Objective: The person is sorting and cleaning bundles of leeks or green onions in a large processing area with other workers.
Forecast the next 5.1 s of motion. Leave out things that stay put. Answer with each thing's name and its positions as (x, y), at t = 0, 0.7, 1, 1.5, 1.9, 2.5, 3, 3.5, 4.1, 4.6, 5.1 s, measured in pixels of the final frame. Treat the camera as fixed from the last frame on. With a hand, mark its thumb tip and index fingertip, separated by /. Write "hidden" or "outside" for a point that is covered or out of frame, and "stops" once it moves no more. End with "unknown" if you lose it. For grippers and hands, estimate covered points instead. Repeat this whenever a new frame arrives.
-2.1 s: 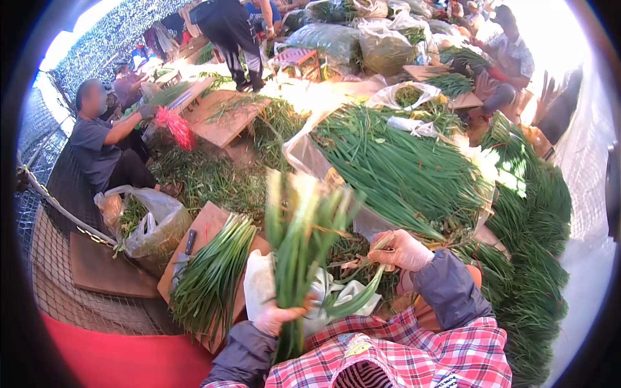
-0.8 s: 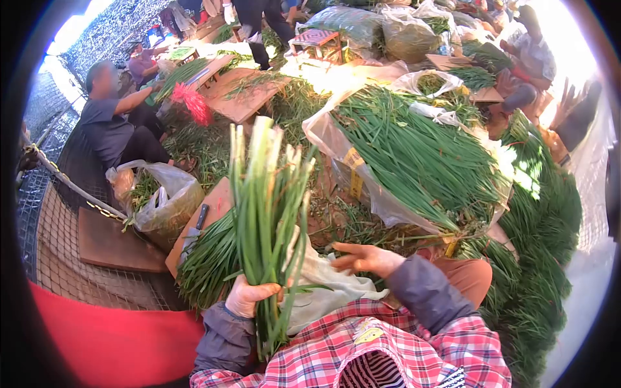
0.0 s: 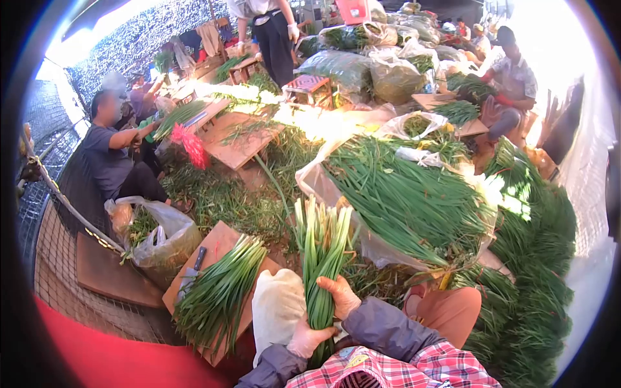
bunch of green leeks: (321, 275) (295, 310) (296, 309) (306, 303) (295, 306) (294, 302) (294, 302) (305, 297) (302, 305) stops
left hand: (337, 329)/(329, 310) (264, 354)/(260, 327) (260, 333)/(262, 313) (270, 337)/(270, 309) (268, 339)/(263, 311) (272, 346)/(258, 314) (266, 342)/(261, 323) (276, 333)/(271, 314) (278, 337)/(273, 313) (274, 335)/(267, 312) (277, 336)/(268, 313)
right hand: (323, 277)/(311, 271) (380, 218)/(374, 216) (335, 269)/(337, 252) (348, 235)/(350, 241) (431, 94)/(431, 99) (421, 110)/(429, 95) (436, 139)/(435, 141) (395, 149)/(394, 150) (325, 288)/(331, 275) (382, 245)/(374, 255) (362, 285)/(365, 268)

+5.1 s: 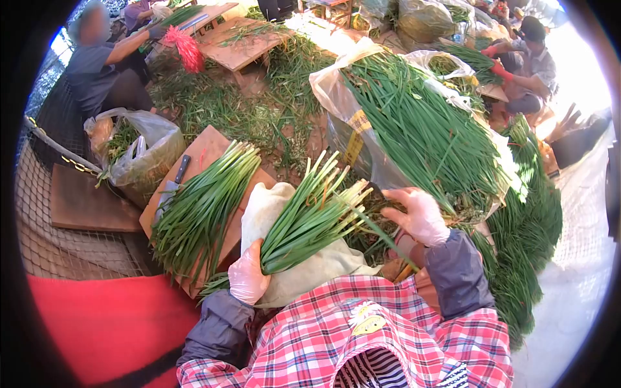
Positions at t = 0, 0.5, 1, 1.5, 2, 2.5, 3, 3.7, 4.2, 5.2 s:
bunch of green leeks: (299, 228) (292, 233) (296, 222) (294, 196) (338, 194) (318, 224) (291, 213) (281, 224) (284, 242) (287, 217)
left hand: (268, 268)/(260, 239) (267, 271)/(260, 242) (265, 269)/(256, 243) (270, 262)/(253, 224) (320, 277)/(305, 233) (333, 278)/(333, 261) (281, 268)/(272, 240) (259, 270)/(246, 243) (248, 269)/(251, 247) (269, 266)/(254, 236)
right hand: (383, 217)/(387, 197) (313, 202)/(309, 207) (460, 132)/(452, 140) (352, 256)/(335, 238) (339, 207)/(313, 194) (354, 181)/(332, 170) (394, 162)/(393, 149) (432, 154)/(431, 154) (367, 188)/(359, 148) (336, 192)/(340, 170)

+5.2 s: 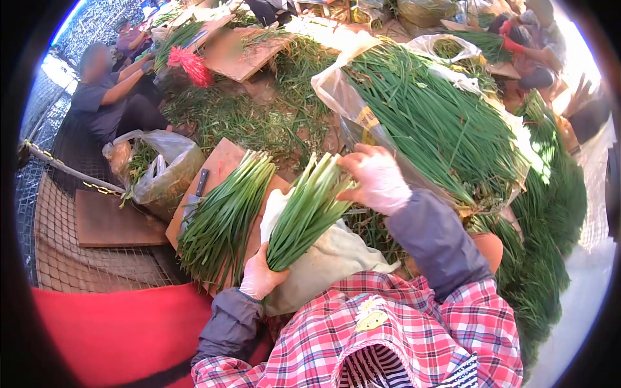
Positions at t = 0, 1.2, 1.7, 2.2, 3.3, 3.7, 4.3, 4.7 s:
bunch of green leeks: (301, 221) (310, 253) (306, 256) (304, 262) (306, 254) (315, 249) (301, 239) (309, 245)
left hand: (286, 269)/(271, 241) (273, 272)/(279, 247) (265, 273)/(279, 248) (264, 274)/(283, 251) (272, 283)/(280, 249) (305, 299)/(308, 275) (305, 287)/(312, 279) (306, 296)/(316, 284)
right hand: (343, 193)/(345, 172) (345, 214)/(342, 214) (377, 190)/(379, 188) (342, 230)/(342, 221) (350, 224)/(347, 217) (372, 192)/(371, 191) (364, 222)/(359, 200) (371, 223)/(366, 219)

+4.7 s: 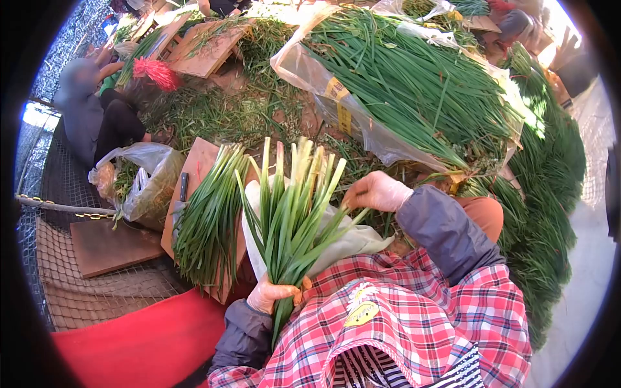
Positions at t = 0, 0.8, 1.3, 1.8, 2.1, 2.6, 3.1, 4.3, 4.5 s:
bunch of green leeks: (288, 238) (298, 228) (306, 224) (300, 227) (281, 232) (279, 229) (287, 232) (254, 243) (260, 238)
left hand: (292, 292)/(303, 277) (305, 286)/(311, 266) (313, 279)/(314, 260) (302, 281)/(308, 262) (282, 290)/(289, 274) (288, 283)/(292, 261) (285, 286)/(291, 265) (255, 300)/(257, 277) (259, 290)/(259, 269)
right hand: (353, 203)/(347, 200) (322, 194)/(326, 186) (329, 192)/(326, 195) (347, 166)/(346, 173) (381, 166)/(379, 155) (329, 202)/(333, 184) (324, 194)/(319, 164) (400, 195)/(402, 193) (359, 168)/(355, 160)

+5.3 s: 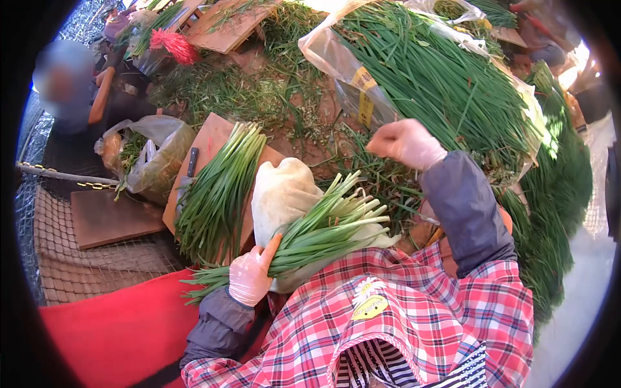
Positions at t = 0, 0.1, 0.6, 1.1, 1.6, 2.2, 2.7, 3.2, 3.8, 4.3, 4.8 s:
bunch of green leeks: (303, 242) (306, 242) (306, 244) (300, 253) (303, 256) (300, 254) (302, 257) (306, 240) (299, 246) (300, 249) (296, 246)
left hand: (268, 267)/(280, 234) (270, 265)/(282, 235) (267, 268)/(281, 238) (287, 280)/(264, 237) (267, 272)/(272, 238) (269, 275)/(267, 237) (269, 273)/(271, 241) (277, 281)/(267, 241) (274, 280)/(263, 233) stops
right hand: (371, 156)/(369, 146) (353, 191)/(345, 174) (384, 176)/(386, 168) (340, 228)/(334, 225) (338, 222)/(334, 207) (380, 166)/(377, 167) (330, 232)/(337, 223) (412, 147)/(401, 147) (324, 198)/(322, 192) (330, 229)/(314, 222) (311, 211)/(302, 203)

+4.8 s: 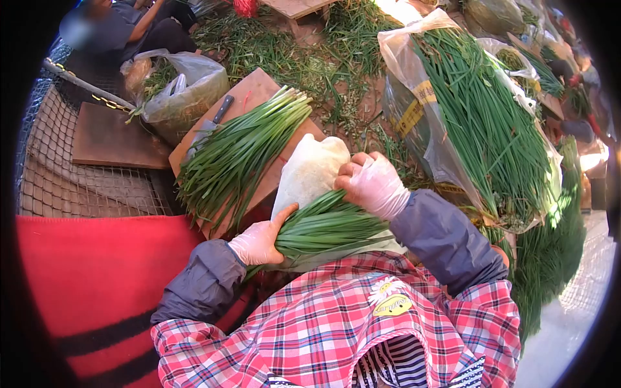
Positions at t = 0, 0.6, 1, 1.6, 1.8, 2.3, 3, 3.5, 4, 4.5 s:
bunch of green leeks: (320, 225) (321, 232) (326, 223) (329, 228) (328, 227) (334, 228) (330, 227) (326, 231) (327, 236) (324, 210)
left hand: (284, 256)/(292, 204) (284, 253)/(297, 209) (287, 252)/(292, 214) (287, 250)/(300, 215) (287, 250)/(295, 212) (287, 251)/(301, 216) (293, 253)/(292, 211) (292, 256)/(290, 207) (289, 262)/(294, 211) (295, 268)/(304, 233)
right hand: (348, 195)/(343, 184) (357, 189)/(347, 180) (415, 174)/(416, 155) (356, 201)/(352, 194) (402, 165)/(398, 166) (377, 198)/(380, 185) (407, 180)/(410, 173) (361, 214)/(358, 202) (349, 213)/(348, 208) (408, 194)/(404, 175)

